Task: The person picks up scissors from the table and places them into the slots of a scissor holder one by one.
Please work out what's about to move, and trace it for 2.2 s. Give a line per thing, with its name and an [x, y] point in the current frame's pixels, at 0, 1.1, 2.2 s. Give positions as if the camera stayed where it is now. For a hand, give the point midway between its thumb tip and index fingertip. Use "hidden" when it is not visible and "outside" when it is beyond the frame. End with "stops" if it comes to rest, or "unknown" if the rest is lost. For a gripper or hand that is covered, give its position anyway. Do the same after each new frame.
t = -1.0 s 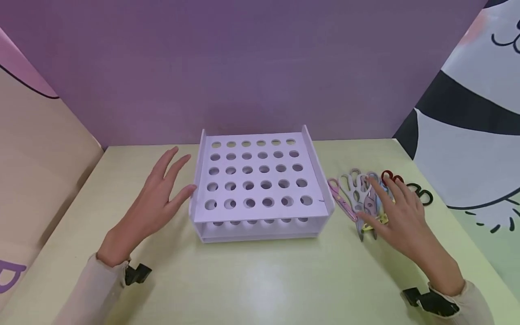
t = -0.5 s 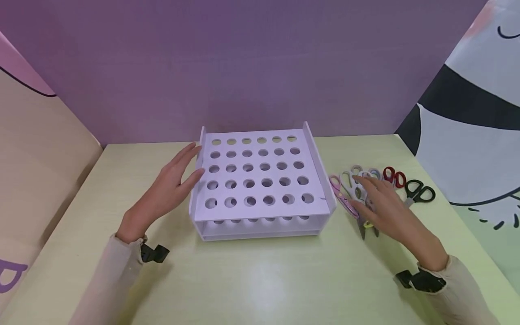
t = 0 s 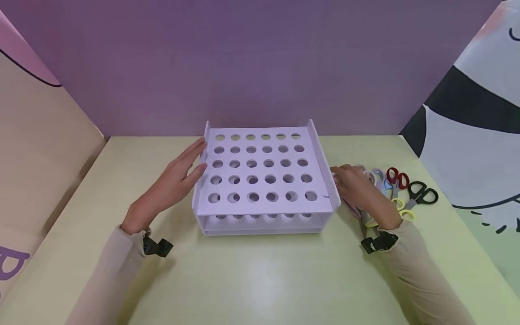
small pink scissors: [350, 205] [347, 205] [353, 173]
right hand: [336, 177] [342, 186] [357, 162]

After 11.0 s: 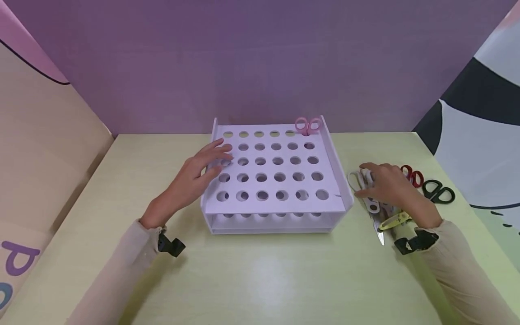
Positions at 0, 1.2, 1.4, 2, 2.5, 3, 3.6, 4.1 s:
large white scissors: [372, 195] [387, 182] [390, 178] [383, 167] [383, 157] [388, 146] [389, 124] [357, 112]
right hand: [364, 179] [389, 161] [393, 157] [389, 141] [394, 133] [407, 124] [416, 105] [379, 97]

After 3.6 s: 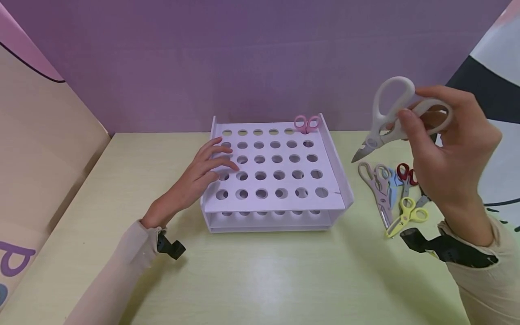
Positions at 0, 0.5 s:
large white scissors: [390, 123] [358, 111]
right hand: [415, 104] [379, 95]

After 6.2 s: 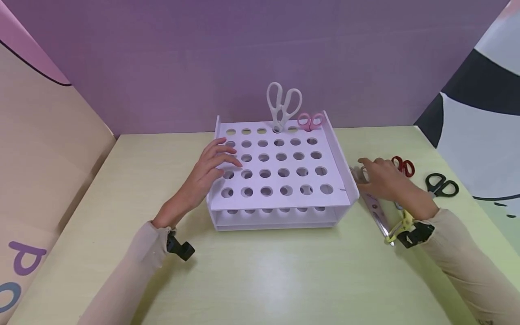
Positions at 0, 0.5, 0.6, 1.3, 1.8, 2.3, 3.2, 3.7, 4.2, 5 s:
large mauve scissors: [370, 199] [367, 200] [365, 199] [364, 190] [367, 179] [370, 175] [371, 163] [383, 148] [396, 126] [370, 102]
right hand: [362, 173] [359, 175] [357, 175] [356, 160] [362, 154] [367, 150] [378, 144] [393, 131] [420, 109] [395, 88]

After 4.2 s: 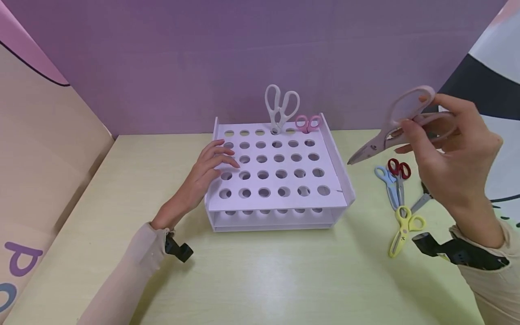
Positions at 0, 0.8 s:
large mauve scissors: [395, 129] [370, 105]
right hand: [417, 113] [393, 91]

